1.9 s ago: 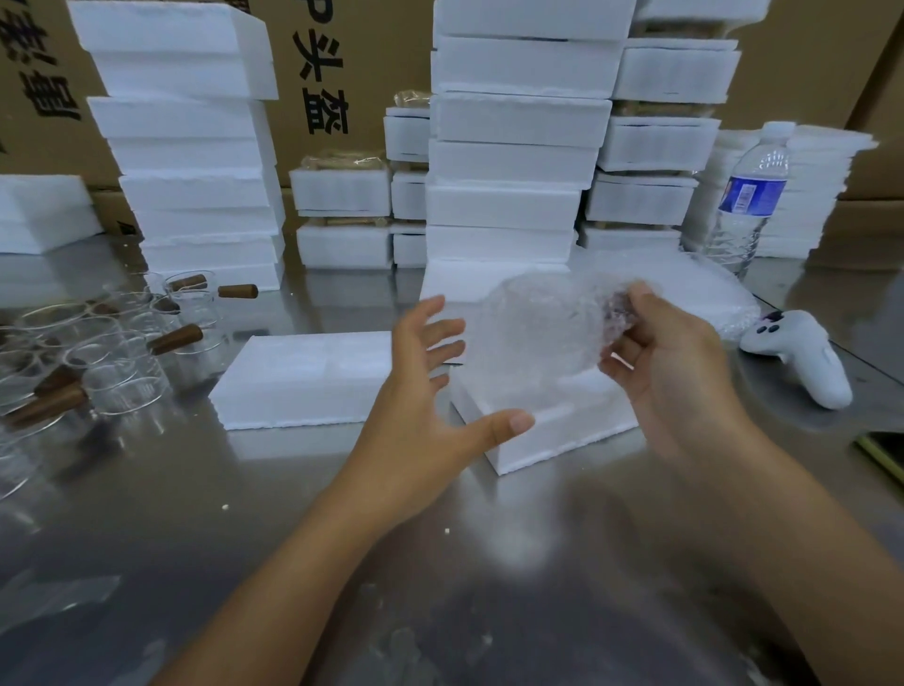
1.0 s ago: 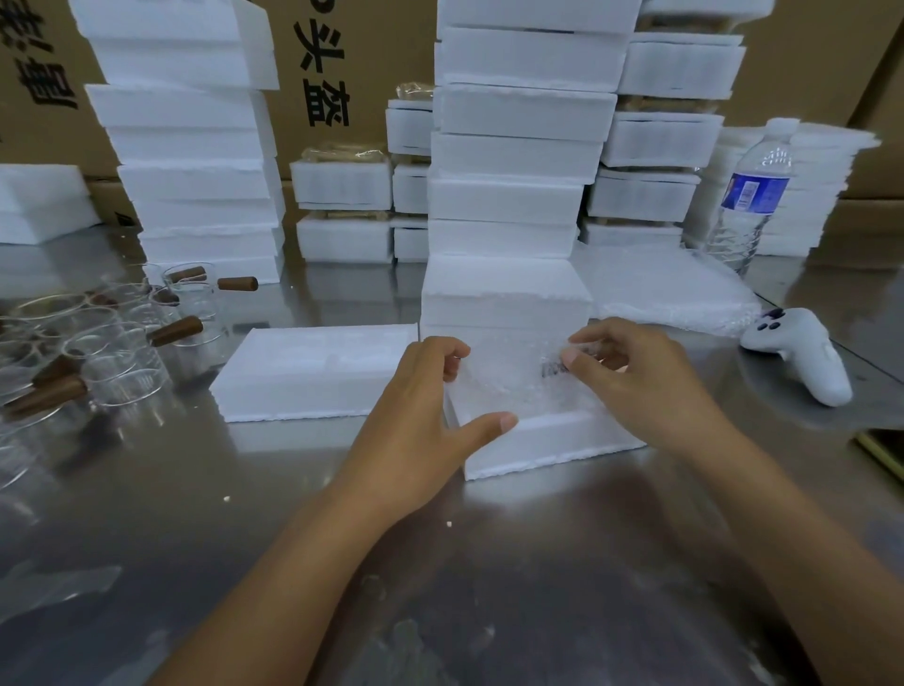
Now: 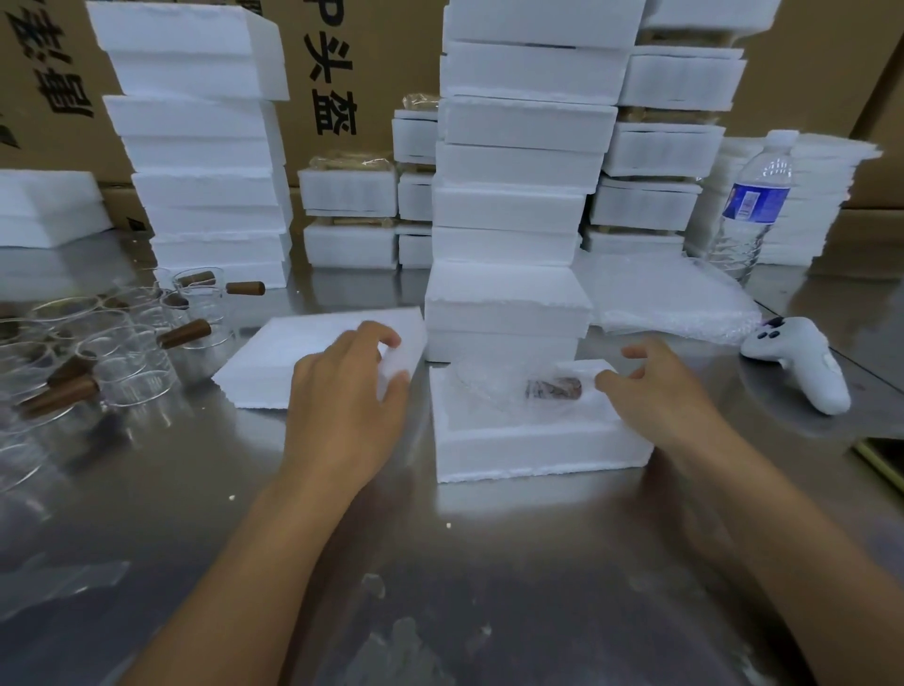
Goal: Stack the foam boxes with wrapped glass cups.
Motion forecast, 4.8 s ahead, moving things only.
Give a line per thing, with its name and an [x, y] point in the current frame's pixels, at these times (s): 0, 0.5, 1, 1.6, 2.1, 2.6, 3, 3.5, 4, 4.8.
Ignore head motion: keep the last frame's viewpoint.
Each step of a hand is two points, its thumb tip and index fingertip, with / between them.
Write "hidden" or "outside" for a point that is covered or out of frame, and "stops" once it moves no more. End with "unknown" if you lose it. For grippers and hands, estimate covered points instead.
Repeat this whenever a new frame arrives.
white foam box base: [540, 429] [490, 447] [490, 447] [490, 447] [490, 447] [490, 447] [488, 459] [488, 462] [488, 461] [493, 427]
white foam box lid: [322, 356] [419, 225] [507, 331] [495, 366] [498, 367] [502, 375] [497, 382] [494, 383] [496, 382] [501, 350]
left hand: [400, 358]/[392, 329] [283, 256]/[292, 242] [350, 314]/[367, 276] [366, 345]/[393, 313] [378, 335]/[407, 301] [385, 347]/[402, 314] [387, 349]/[391, 318] [393, 353]/[388, 322] [401, 359]/[399, 336] [426, 365]/[410, 325]
right hand: [592, 367]/[616, 346] [603, 315]/[598, 339] [615, 288]/[583, 310] [579, 312]/[559, 339] [574, 335]/[568, 363] [569, 338]/[560, 357] [570, 339]/[554, 355] [567, 339]/[542, 349] [567, 343]/[553, 351] [570, 340]/[542, 327]

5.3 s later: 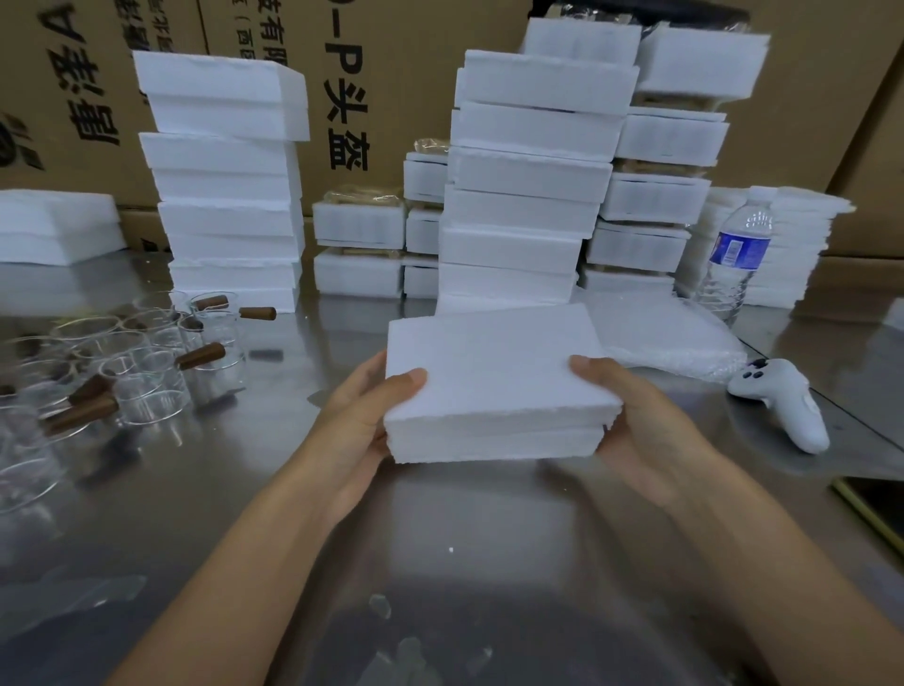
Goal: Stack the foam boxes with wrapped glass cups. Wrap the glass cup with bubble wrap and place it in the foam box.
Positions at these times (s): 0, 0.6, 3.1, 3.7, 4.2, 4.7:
white foam box base: [497, 443] [506, 411] hidden [513, 309] stops
white foam box lid: [499, 369] [510, 335] hidden hidden [522, 260] [522, 260]
white foam box base: [226, 117] [226, 117] hidden [403, 307] [506, 460] [520, 457]
white foam box lid: [219, 76] [219, 76] hidden [408, 235] [509, 392] [514, 392]
left hand: [428, 377]/[420, 348] [356, 331]/[400, 325] unknown
right hand: [571, 369]/[545, 363] [586, 341]/[560, 340] unknown

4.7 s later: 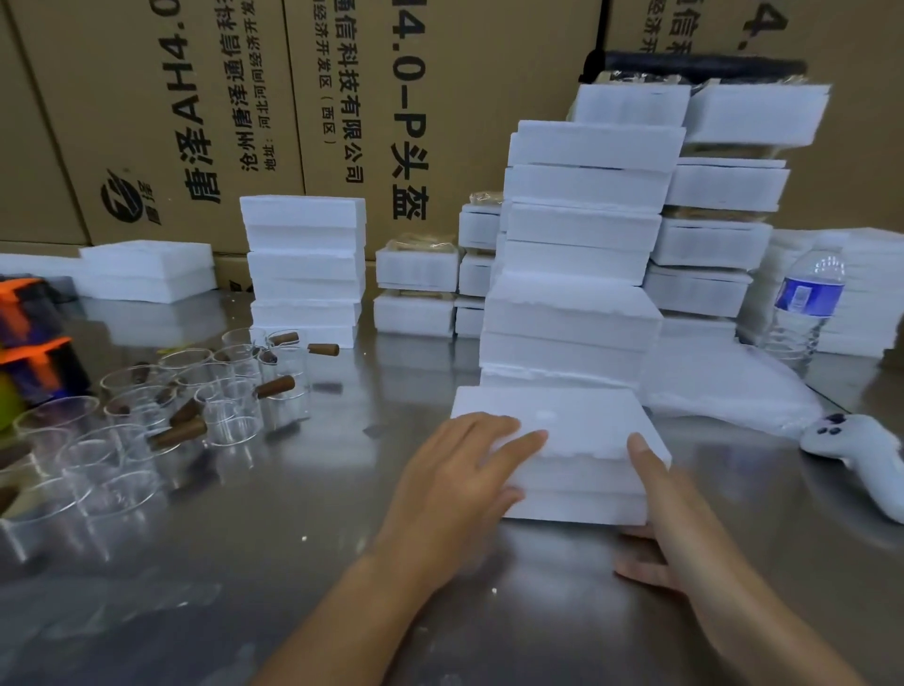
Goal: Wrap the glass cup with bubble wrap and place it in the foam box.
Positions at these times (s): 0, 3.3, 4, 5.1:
white foam box base: [565, 502] [570, 476] stops
white foam box lid: [559, 436] [373, 435] stops
glass cup with wooden handle: [230, 410] [367, 328] [497, 433] [475, 410]
left hand: [515, 479]/[526, 428] [421, 410]/[448, 437] [512, 432]/[501, 405] [482, 415]/[488, 390]
right hand: [631, 431]/[627, 446] [406, 322]/[409, 340] [572, 413]/[568, 422] [692, 405]/[687, 386]

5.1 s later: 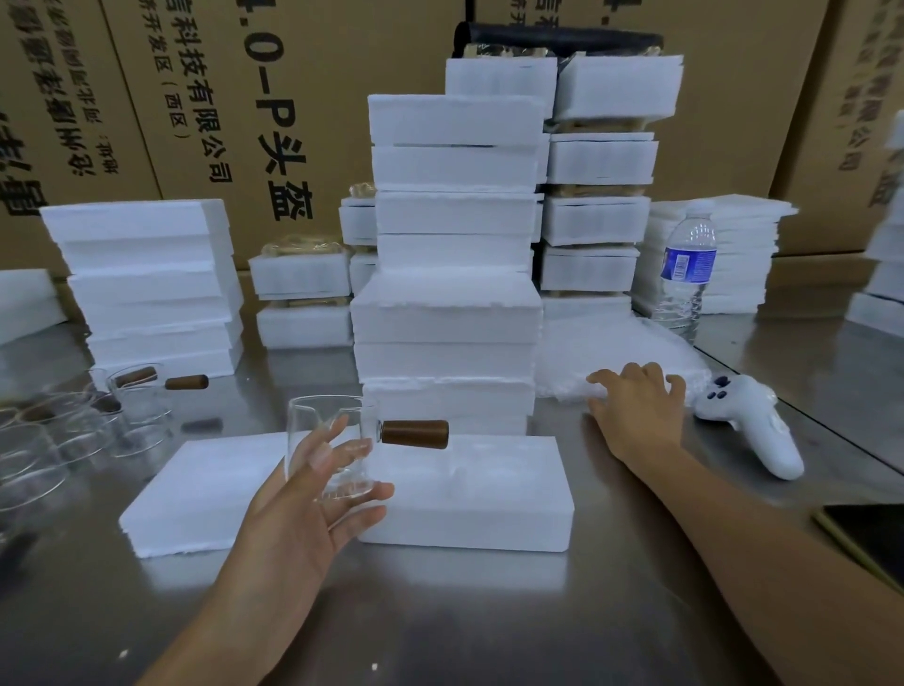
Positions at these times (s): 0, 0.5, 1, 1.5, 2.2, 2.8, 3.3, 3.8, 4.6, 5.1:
glass cup with wooden handle: [333, 446] [333, 450] [329, 448] [298, 437] [206, 408] [357, 463] [459, 358] [521, 335] [502, 335] [516, 333]
clear bubble wrap sheet: [621, 351] [621, 351] [617, 355] [612, 314] [383, 494] [379, 554] [392, 523] [334, 516] [331, 515] [316, 506]
left hand: [333, 456]/[357, 414] [324, 465]/[354, 421] [320, 463]/[350, 416] [278, 438]/[325, 407] [176, 406]/[260, 389] [368, 513]/[359, 414] [397, 503]/[338, 423] [253, 463]/[189, 421] [446, 479]/[421, 488] [411, 461]/[409, 482]
right hand: [595, 387]/[590, 367] [592, 394]/[592, 348] [609, 372]/[613, 372] [657, 314]/[651, 319] [344, 586]/[355, 551] [430, 462]/[424, 446] [484, 414]/[466, 393] [531, 392]/[514, 383] [525, 392]/[514, 375] [533, 389]/[516, 374]

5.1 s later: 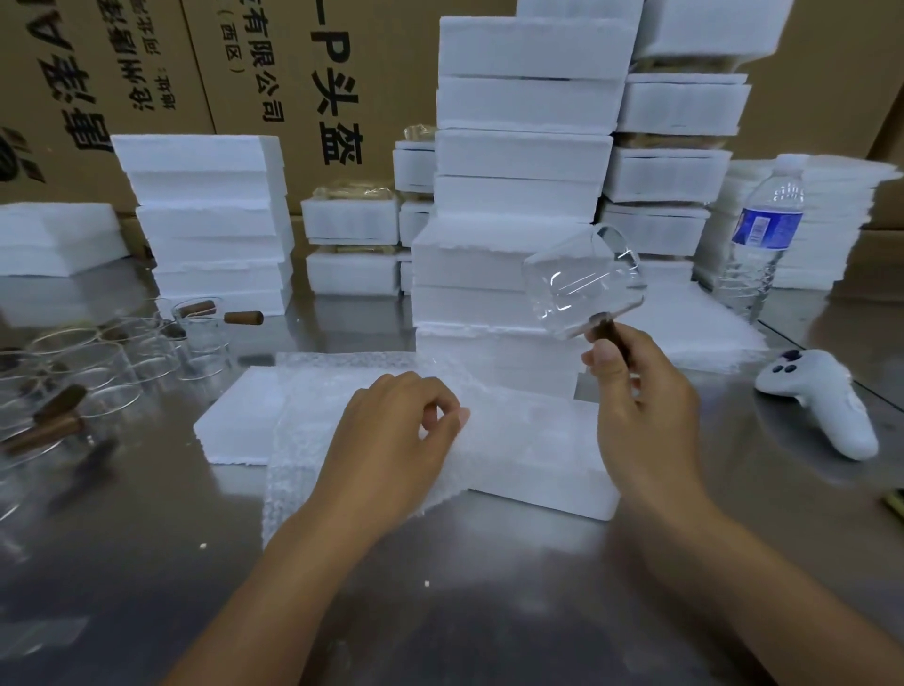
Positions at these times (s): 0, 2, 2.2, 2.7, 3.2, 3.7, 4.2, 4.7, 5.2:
glass cup with wooden handle: [585, 281] [455, 359] [448, 358] [415, 365] [387, 369] [364, 354] [415, 379] [427, 388] [433, 383]
clear bubble wrap sheet: [374, 436] [480, 407] [487, 414] [484, 365] [454, 302] [404, 269] [460, 295] [461, 300] [465, 308]
left hand: [466, 403]/[464, 422] [409, 328]/[415, 322] [419, 375]/[445, 356] [401, 339]/[437, 308] [360, 345]/[402, 310] [317, 308]/[373, 295] [373, 328]/[419, 319] [430, 384]/[433, 325] [485, 416]/[456, 340]
right hand: [598, 341]/[580, 325] [521, 421]/[508, 409] [490, 422]/[508, 428] [559, 331]/[494, 403] [565, 208]/[567, 212] [487, 337]/[515, 301] [482, 374]/[469, 389] [509, 372]/[492, 394] [531, 366]/[525, 385]

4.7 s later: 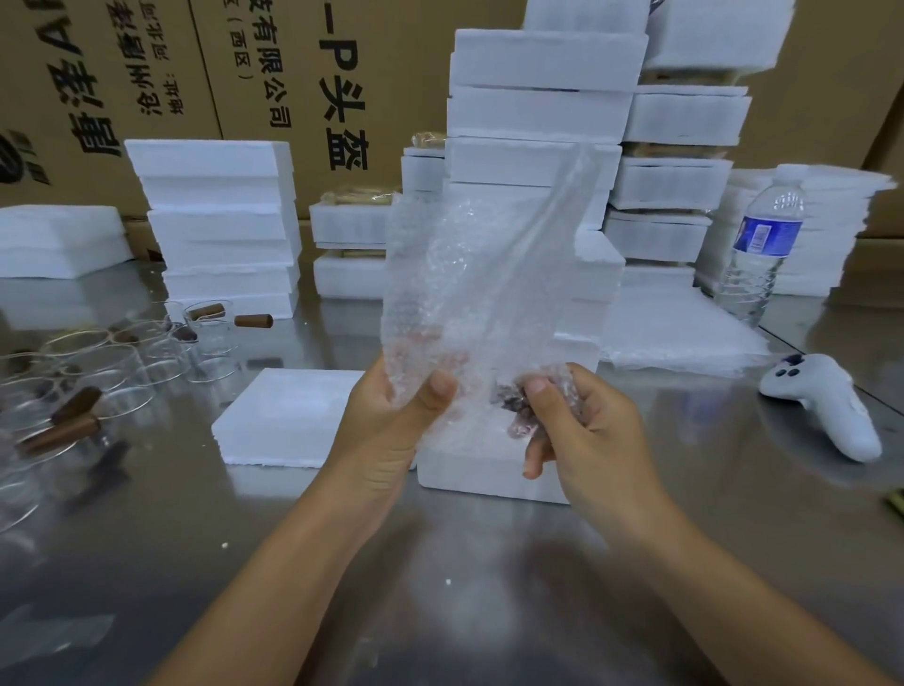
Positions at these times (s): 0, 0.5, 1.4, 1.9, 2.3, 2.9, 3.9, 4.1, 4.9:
glass cup with wooden handle: [449, 389] [456, 385] [494, 419] [484, 412] [486, 428] [459, 393] [493, 405] [495, 411] [492, 423]
clear bubble wrap sheet: [483, 304] [487, 311] [504, 392] [490, 397] [487, 423] [478, 389] [503, 399] [505, 405] [502, 418]
left hand: [462, 384]/[452, 328] [510, 416]/[476, 343] [561, 458]/[526, 359] [551, 446]/[509, 385] [550, 467]/[499, 343] [504, 403]/[443, 317] [464, 397]/[459, 366] [460, 406]/[461, 372] [416, 356]/[418, 367]
right hand: [526, 374]/[512, 395] [550, 368]/[544, 387] [531, 382]/[487, 407] [533, 398]/[516, 360] [482, 427]/[454, 444] [540, 367]/[534, 405] [562, 381]/[571, 382] [557, 384]/[577, 401] [567, 379]/[574, 358]

